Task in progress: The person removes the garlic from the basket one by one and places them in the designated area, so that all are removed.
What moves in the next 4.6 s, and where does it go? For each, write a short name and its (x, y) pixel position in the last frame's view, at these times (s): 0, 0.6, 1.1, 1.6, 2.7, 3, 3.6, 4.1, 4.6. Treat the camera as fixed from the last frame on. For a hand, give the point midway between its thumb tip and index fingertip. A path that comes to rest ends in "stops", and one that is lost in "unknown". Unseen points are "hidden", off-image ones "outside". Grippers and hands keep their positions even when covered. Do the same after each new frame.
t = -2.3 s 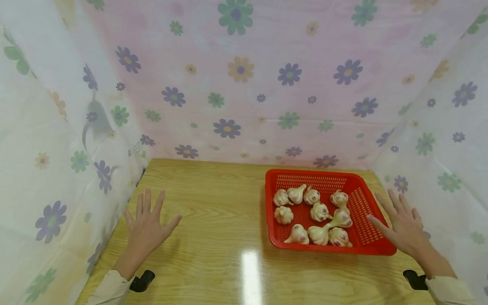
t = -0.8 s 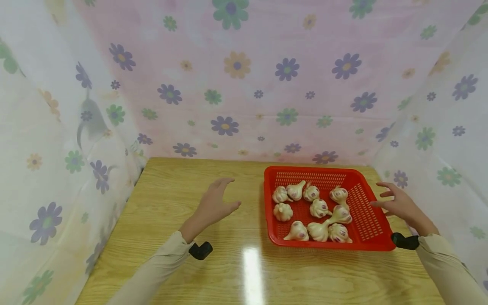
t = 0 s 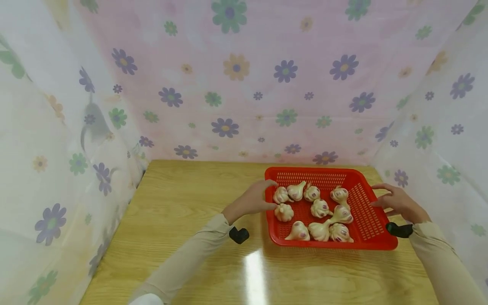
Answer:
white garlic bulb: (284, 213) (284, 213) (285, 214) (290, 217) (298, 193) (287, 186) (266, 183) (257, 183) (249, 188)
left hand: (283, 196) (300, 208) (297, 212) (300, 215) (307, 190) (294, 184) (271, 181) (261, 181) (255, 186)

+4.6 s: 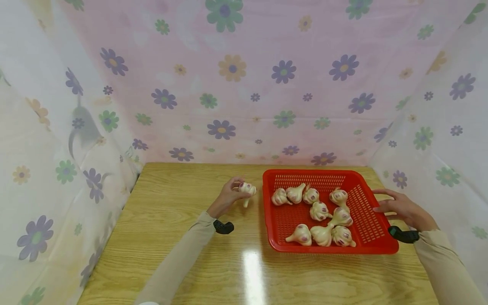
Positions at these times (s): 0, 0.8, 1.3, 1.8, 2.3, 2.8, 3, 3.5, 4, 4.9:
left hand: (253, 189) (252, 194) (251, 193) (255, 197) (260, 193) (254, 196) (253, 196) (252, 195) (251, 191) (271, 183)

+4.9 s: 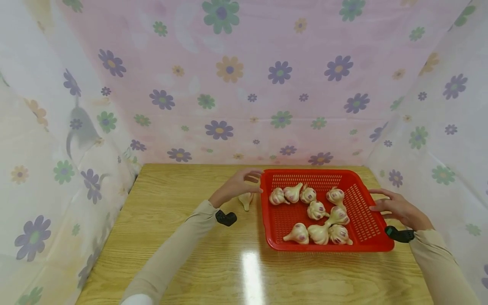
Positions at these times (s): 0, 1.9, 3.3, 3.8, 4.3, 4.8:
white garlic bulb: (298, 234) hidden (305, 216) (296, 205) (282, 199) (268, 195)

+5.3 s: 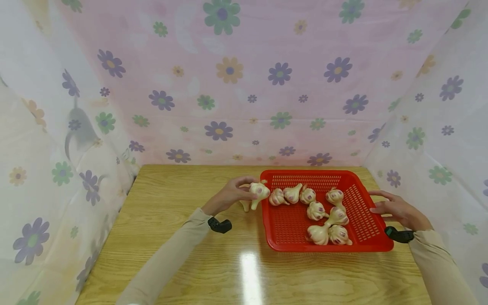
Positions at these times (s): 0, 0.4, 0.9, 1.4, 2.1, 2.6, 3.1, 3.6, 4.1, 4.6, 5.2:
white garlic bulb: (258, 192) (250, 194) (241, 192) (233, 193) (225, 195) (223, 198) stops
left hand: (264, 190) (254, 191) (245, 189) (236, 189) (228, 192) (227, 196) (226, 196) (226, 195) (228, 195) (228, 195) (231, 182)

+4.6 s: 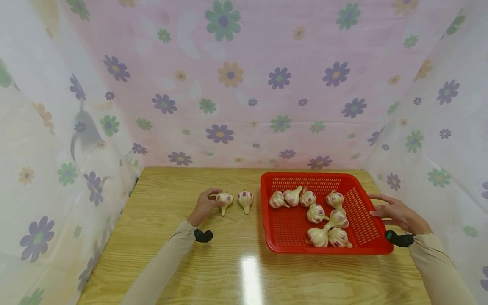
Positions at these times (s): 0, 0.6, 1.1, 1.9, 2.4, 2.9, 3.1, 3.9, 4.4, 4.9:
white garlic bulb: (277, 200) (277, 200) (277, 200) (277, 200) (277, 200) (277, 200) (278, 201) (289, 214) (293, 223) (297, 224)
left hand: (228, 197) (231, 184) (250, 183) (277, 184) (288, 187) (295, 192) (295, 196) (299, 211) (303, 223) (308, 222)

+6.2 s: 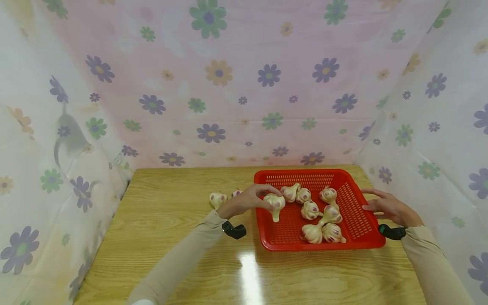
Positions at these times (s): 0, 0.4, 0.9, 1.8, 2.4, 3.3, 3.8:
white garlic bulb: (274, 203) (264, 201) (249, 198) (217, 194) (199, 194) (197, 201) (198, 201)
left hand: (284, 204) (272, 200) (257, 196) (224, 191) (206, 190) (204, 196) (206, 199)

